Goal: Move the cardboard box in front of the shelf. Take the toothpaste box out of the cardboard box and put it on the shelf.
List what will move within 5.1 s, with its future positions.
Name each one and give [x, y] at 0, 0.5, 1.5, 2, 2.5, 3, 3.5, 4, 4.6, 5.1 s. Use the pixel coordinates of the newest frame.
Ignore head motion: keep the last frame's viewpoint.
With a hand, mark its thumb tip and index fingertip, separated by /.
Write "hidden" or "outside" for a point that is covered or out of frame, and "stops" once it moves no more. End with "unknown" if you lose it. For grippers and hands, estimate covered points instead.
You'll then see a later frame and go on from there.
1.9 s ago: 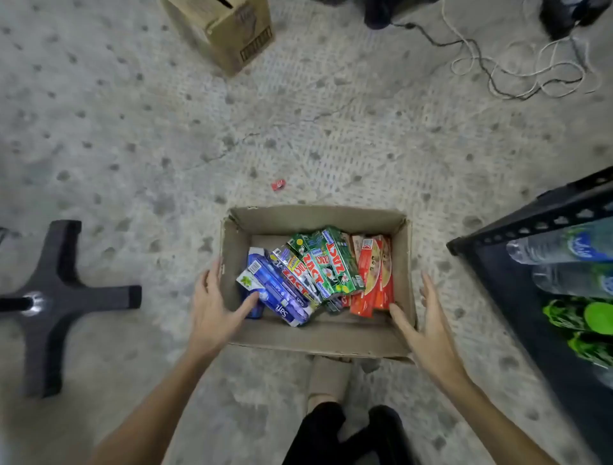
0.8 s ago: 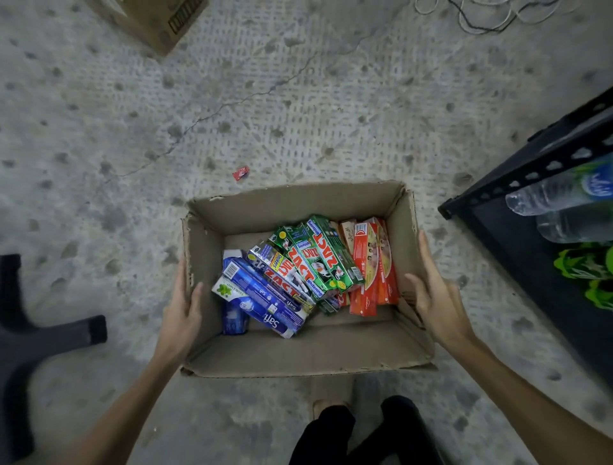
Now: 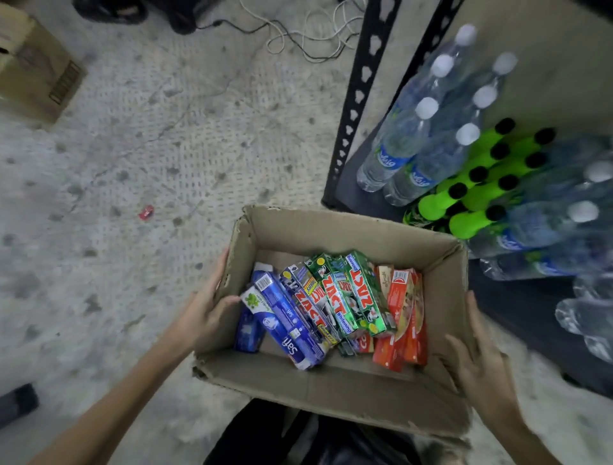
open cardboard box: [337, 321] [430, 350] [464, 370] [450, 353] [446, 360] [445, 361] [446, 354] [448, 360] stops
black and silver Zact Smokers toothpaste box: [311, 305] [311, 305] [311, 305] [311, 305] [311, 305] [311, 305] [311, 305] [311, 305] [418, 335] [427, 346]
green Zact toothpaste box: [369, 293] [369, 293] [369, 293] [369, 293] [369, 293] [369, 293] [369, 293] [369, 293] [471, 344] [498, 350]
left hand: [238, 297]/[227, 252] [322, 294]/[319, 247] [383, 302]/[390, 270] [380, 293]/[389, 266] [385, 303]/[384, 271] [392, 308]/[390, 270] [382, 307]/[378, 267] [415, 314]/[408, 294] [405, 328]/[413, 300] [411, 339]/[419, 314]
right hand: [449, 336]/[470, 293] [550, 402]/[598, 364] [547, 424]/[595, 406] [517, 399]/[562, 386] [511, 401]/[566, 396] [504, 394]/[565, 396] [504, 392]/[560, 390] [479, 381]/[498, 369] [451, 357]/[476, 351] [480, 364]/[510, 347]

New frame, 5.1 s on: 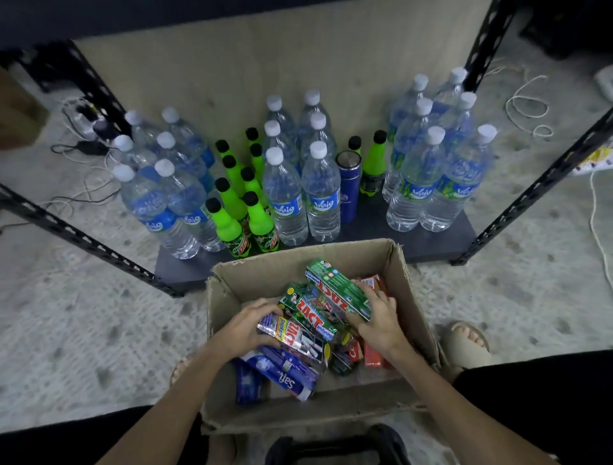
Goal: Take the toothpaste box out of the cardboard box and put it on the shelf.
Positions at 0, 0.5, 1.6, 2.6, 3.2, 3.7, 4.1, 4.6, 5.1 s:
black and silver Zact Smokers toothpaste box: [292, 337] [274, 273] outside outside outside outside stops
green Zact toothpaste box: [338, 290] [340, 235] outside outside outside outside stops
left hand: [283, 344]/[282, 316] [257, 292]/[251, 253] outside outside outside outside [294, 255]/[268, 223] [272, 343]/[244, 341] [277, 325]/[260, 311]
right hand: [347, 312]/[357, 279] [363, 260]/[358, 216] outside outside outside outside [348, 235]/[367, 191] [318, 334]/[334, 309] [299, 340]/[321, 309]

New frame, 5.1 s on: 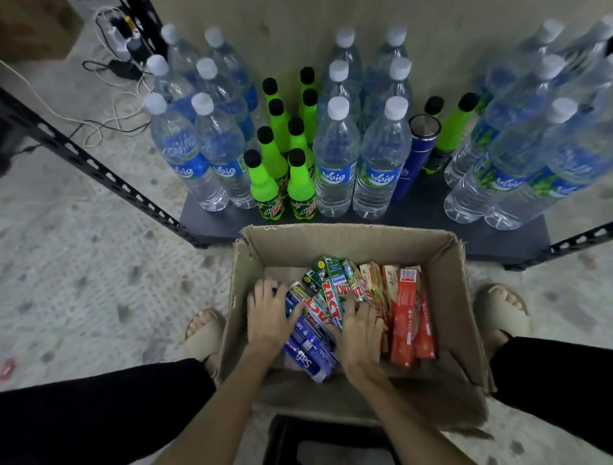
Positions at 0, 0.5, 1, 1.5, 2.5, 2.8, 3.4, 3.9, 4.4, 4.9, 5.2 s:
blue Safi toothpaste box: [311, 337] [306, 334] [308, 330] [326, 263] hidden outside outside outside outside stops
green Zact toothpaste box: [333, 290] [339, 290] [351, 287] [424, 208] hidden outside outside outside outside outside outside
left hand: [303, 302]/[286, 283] [286, 333]/[295, 289] [290, 333]/[289, 301] [297, 276]/[280, 228] unknown
right hand: [324, 323]/[353, 294] [332, 316]/[358, 284] [361, 312]/[369, 266] [467, 257]/[478, 188] unknown

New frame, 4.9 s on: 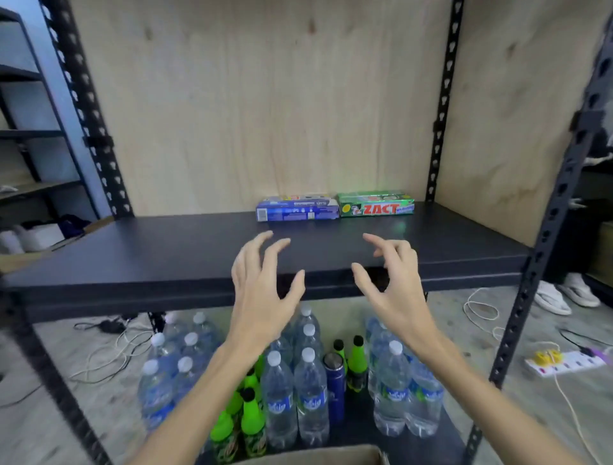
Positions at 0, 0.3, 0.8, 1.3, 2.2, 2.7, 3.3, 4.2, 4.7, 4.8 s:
blue and white Safi toothpaste box with mint leaf: outside outside outside outside outside outside [269, 296] [309, 218] [307, 213] [306, 214]
black and silver Zact Smokers toothpaste box: outside outside outside outside outside [317, 433] [373, 265] [383, 215] stops
left hand: [299, 273]/[288, 242] [278, 432]/[265, 400] outside outside outside outside/[238, 458] [259, 329]/[239, 277] [302, 231]/[292, 200] [301, 222]/[291, 199] [301, 221]/[291, 199]
right hand: [357, 268]/[367, 238] [315, 417]/[325, 381] outside outside outside [333, 461]/[341, 403] [389, 284]/[390, 247] [401, 217]/[393, 201] [399, 211]/[393, 196] [399, 211]/[393, 196]

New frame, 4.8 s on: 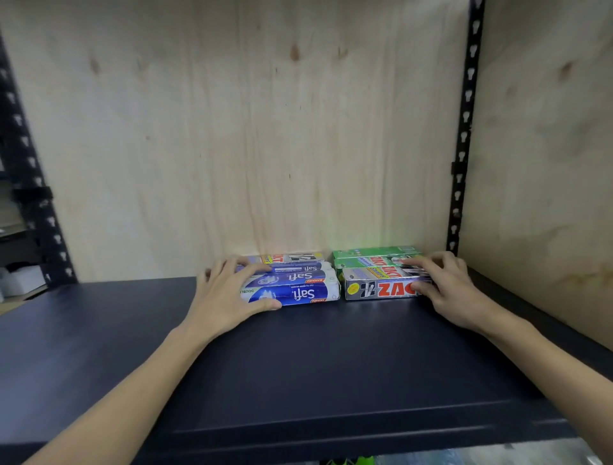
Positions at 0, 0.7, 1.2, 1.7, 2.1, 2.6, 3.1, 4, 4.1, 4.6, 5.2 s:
black and silver Zact Smokers toothpaste box: outside outside outside outside outside outside outside outside outside outside [252, 343]
black and silver Zact Smokers toothpaste box: outside outside outside outside outside outside outside outside outside outside [409, 328]
left hand: [280, 301]/[269, 267] [277, 355]/[255, 309] outside outside outside outside outside outside outside outside [223, 348]/[207, 323]
right hand: [414, 283]/[405, 261] [369, 349]/[382, 300] outside outside outside outside outside outside outside outside [436, 337]/[423, 310]

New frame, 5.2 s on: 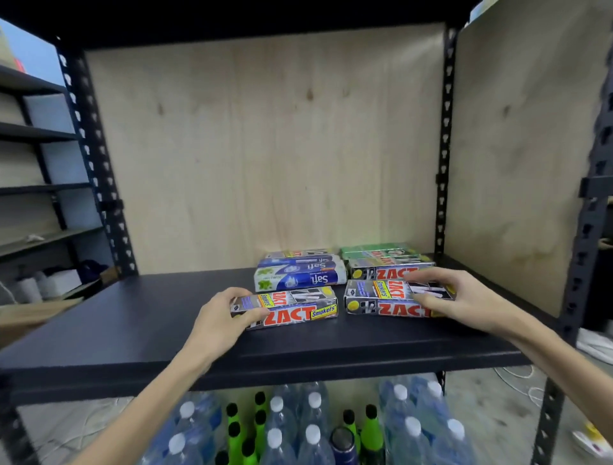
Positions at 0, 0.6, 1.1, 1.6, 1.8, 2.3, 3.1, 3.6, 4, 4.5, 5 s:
black and silver Zact Smokers toothpaste box: [284, 308] [303, 284] [303, 284] [305, 285] [302, 287] [302, 287] hidden hidden hidden hidden hidden
black and silver Zact Smokers toothpaste box: [397, 298] [388, 278] [387, 278] [390, 276] [394, 279] [394, 279] hidden hidden hidden hidden hidden
left hand: [267, 308]/[253, 294] [289, 284]/[269, 266] [294, 290]/[269, 263] [297, 300]/[280, 267] [288, 315]/[276, 283] outside outside outside outside outside outside
right hand: [413, 299]/[405, 282] [395, 283]/[395, 260] [397, 280]/[396, 257] [385, 293]/[392, 263] [380, 322]/[386, 289] outside outside outside outside outside outside

